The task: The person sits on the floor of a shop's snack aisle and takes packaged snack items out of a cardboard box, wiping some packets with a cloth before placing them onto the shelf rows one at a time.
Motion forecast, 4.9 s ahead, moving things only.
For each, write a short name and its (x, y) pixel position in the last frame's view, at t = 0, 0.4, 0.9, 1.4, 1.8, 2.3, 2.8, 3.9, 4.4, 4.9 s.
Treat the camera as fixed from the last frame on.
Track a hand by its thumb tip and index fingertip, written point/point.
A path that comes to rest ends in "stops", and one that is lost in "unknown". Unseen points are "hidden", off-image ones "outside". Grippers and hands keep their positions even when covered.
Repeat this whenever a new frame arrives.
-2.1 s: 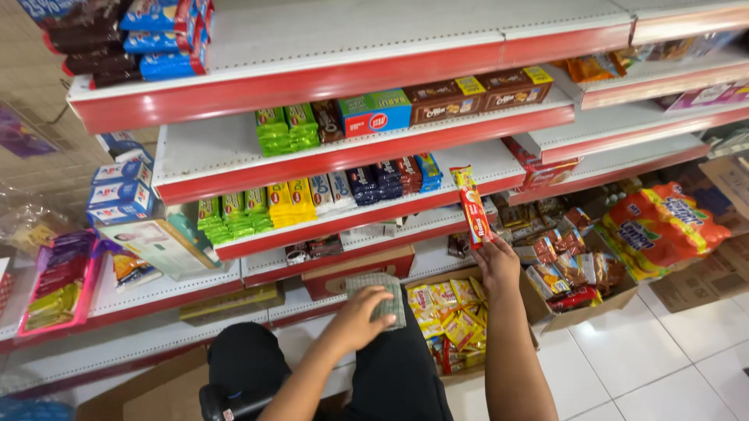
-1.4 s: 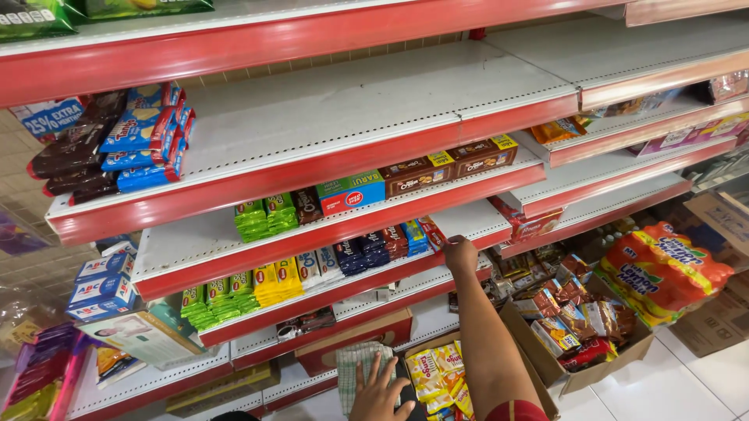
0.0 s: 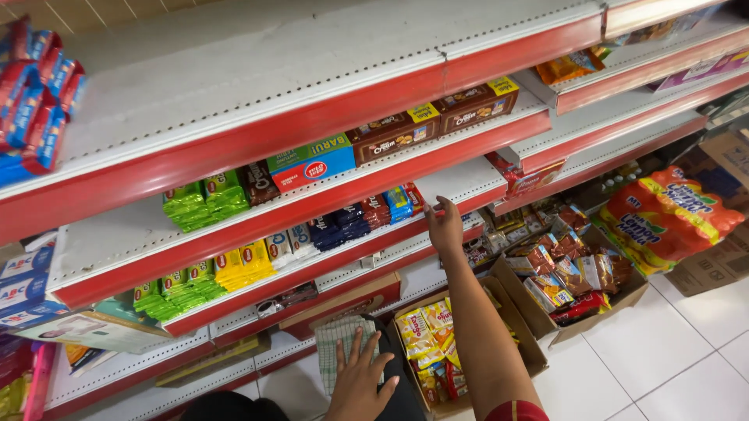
red Roma biscuit packet: hidden hidden hidden hidden hidden (428, 289) hidden (452, 325) (281, 355) (235, 402)
green checked cloth: (345, 349) (342, 354) (340, 348) (344, 332) (344, 332) (344, 332) (344, 332) (344, 332) (344, 332) (347, 327)
left hand: (395, 381)/(389, 358) (394, 384)/(389, 357) (408, 362)/(389, 331) (427, 330)/(426, 320) (423, 310)/(420, 303) (420, 305)/(416, 298) (419, 305)/(414, 299) (413, 293)/(415, 289) (277, 362)/(284, 327) outside/(220, 371)
right hand: (425, 207)/(439, 198) (418, 211)/(434, 202) (464, 230)/(459, 224) (421, 367)/(425, 369) (434, 335)/(445, 326) (442, 309)/(432, 307) (417, 335)/(425, 324) (451, 327)/(464, 315) (323, 393)/(327, 364) (349, 356)/(341, 317)

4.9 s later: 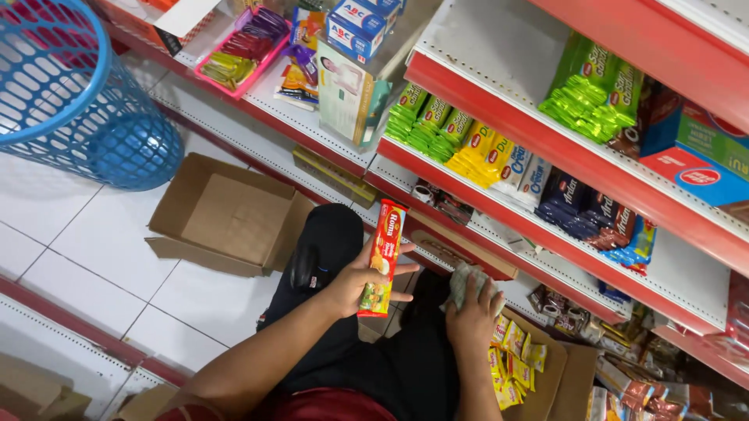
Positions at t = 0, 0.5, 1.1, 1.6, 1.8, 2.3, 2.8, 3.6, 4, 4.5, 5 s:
red Roma biscuit packet: (383, 257) (393, 297) (402, 258) (380, 236) (353, 224) (336, 215) (338, 217) (339, 217) (340, 218) (341, 216) (321, 206)
green checked cloth: (470, 287) (403, 250) (480, 258) (397, 319) (483, 297) (481, 286) (497, 329) (560, 337) (509, 319) (478, 302) (484, 305)
left hand: (383, 282)/(391, 225) (365, 231)/(410, 234) (398, 245)/(416, 228) (366, 207)/(397, 221) (360, 214)/(373, 204) (341, 207)/(354, 194) (341, 208)/(358, 202) (342, 208)/(361, 205) (344, 208)/(362, 204) (343, 206)/(361, 204) (324, 199)/(335, 182)
right hand: (451, 306)/(476, 276) (405, 272)/(402, 241) (483, 269)/(488, 248) (421, 324)/(418, 302) (482, 308)/(497, 292) (483, 305)/(491, 290) (539, 328)/(545, 321) (569, 348)/(582, 340) (553, 338)/(570, 317) (470, 309)/(488, 295) (392, 291)/(405, 268)

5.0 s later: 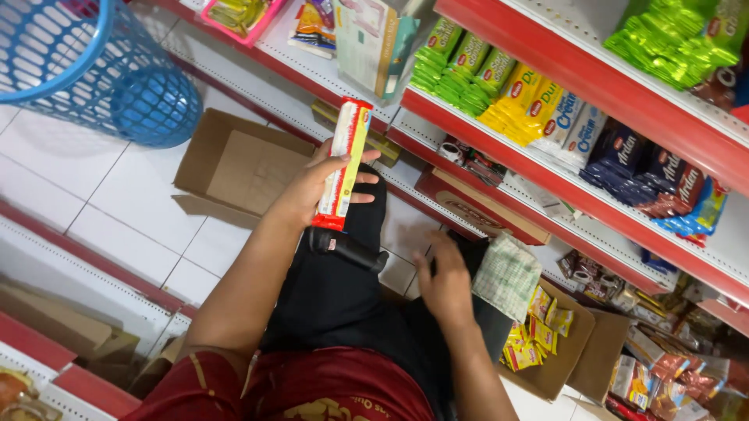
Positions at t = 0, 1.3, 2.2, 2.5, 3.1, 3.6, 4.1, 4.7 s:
red Roma biscuit packet: (343, 164) (336, 161) (443, 207) (488, 256) (577, 304) (635, 295) (697, 249) (699, 238)
green checked cloth: (507, 276) (507, 276) (507, 276) (507, 276) (507, 276) (498, 268) (470, 248) (452, 240)
black barcode scanner: (345, 248) (356, 232) (331, 251) stops
left hand: (346, 155)/(358, 137) (334, 158)/(328, 149) (439, 214)/(431, 187) (468, 217)/(466, 188) (515, 309)/(524, 288) (534, 303)/(545, 285) (495, 303)/(498, 290) (477, 298)/(473, 283)
right hand: (415, 256)/(430, 233) (368, 262)/(368, 225) (436, 259)/(439, 238) (499, 295)/(504, 276) (591, 311)/(588, 295) (619, 318)/(612, 305) (671, 264)/(680, 269) (690, 242)/(694, 243)

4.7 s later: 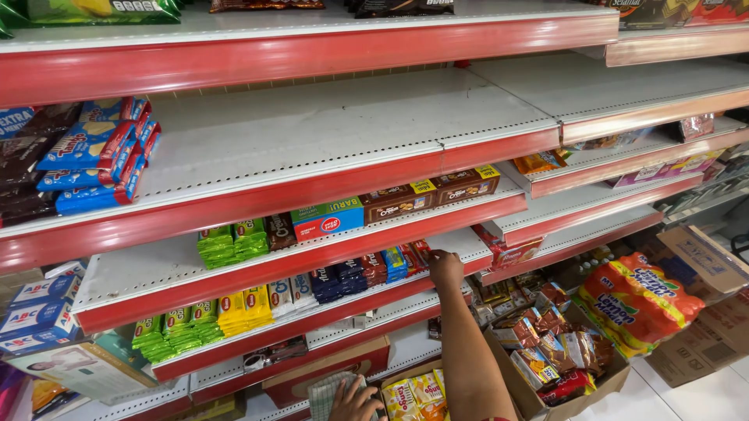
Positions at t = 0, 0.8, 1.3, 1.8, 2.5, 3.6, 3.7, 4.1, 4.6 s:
red Roma biscuit packet: hidden hidden hidden hidden hidden (438, 408) (438, 408) (447, 405) (454, 394)
left hand: (387, 417)/(376, 407) (382, 419)/(375, 411) (410, 382)/(409, 368) (429, 374)/(426, 365) (428, 366)/(426, 358) outside outside outside outside
right hand: (428, 253)/(433, 250) (434, 249)/(442, 246) (455, 415)/(460, 412) outside outside/(421, 414) outside/(432, 420) outside outside/(446, 416) (473, 391)/(472, 392)

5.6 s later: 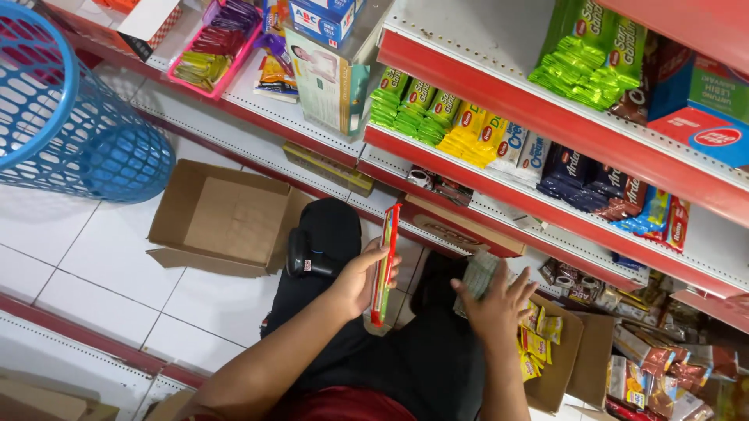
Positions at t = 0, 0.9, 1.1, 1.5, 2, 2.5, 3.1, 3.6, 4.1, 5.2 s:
red Roma biscuit packet: (385, 264) (409, 245) (409, 264) (421, 295) (387, 235) (324, 198) (307, 194) (290, 183) (306, 206) (450, 268)
green checked cloth: (477, 281) (388, 296) (459, 307) (449, 251) (475, 306) (496, 302) stops
black barcode scanner: (310, 260) (310, 260) (310, 260) (310, 260) (310, 260) (310, 260) (316, 271) (326, 248) (333, 263) (333, 263)
left hand: (385, 249)/(393, 243) (372, 223)/(426, 229) (409, 243)/(417, 239) (422, 290)/(438, 268) (386, 229)/(397, 209) (317, 190)/(326, 177) (300, 196)/(308, 188) (285, 183)/(291, 176) (308, 203)/(305, 180) (424, 253)/(433, 247)
right hand: (456, 284)/(506, 258) (402, 327)/(390, 290) (471, 318)/(463, 295) (454, 266)/(454, 237) (488, 334)/(473, 303) (391, 285)/(407, 251) (355, 290)/(354, 258) (338, 274)/(343, 239) (329, 281)/(358, 229) (503, 313)/(502, 306)

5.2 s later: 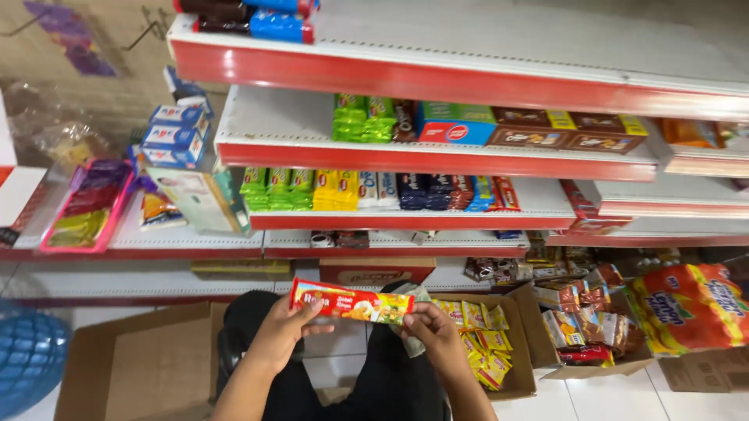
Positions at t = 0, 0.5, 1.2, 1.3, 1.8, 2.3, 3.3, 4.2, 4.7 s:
red Roma biscuit packet: (352, 304) (437, 314) (519, 251) (517, 232) (484, 211) (482, 212) (487, 213) hidden hidden
green checked cloth: (410, 316) (410, 316) (382, 321) (381, 320) (368, 320) (373, 318) (372, 322) (409, 331) (402, 323)
left hand: (317, 301)/(326, 293) (406, 348)/(413, 342) (442, 351)/(431, 332) (443, 349)/(438, 328) (430, 343)/(423, 332) (434, 341)/(425, 333) (431, 338)/(424, 330) (431, 303)/(431, 288) (378, 306)/(366, 282)
right hand: (408, 319)/(407, 314) (500, 302)/(491, 291) (511, 272)/(511, 268) (510, 252)/(509, 250) (476, 212)/(487, 206) (480, 213)/(480, 205) (499, 214)/(498, 211) (421, 372)/(421, 375) (417, 359)/(423, 365)

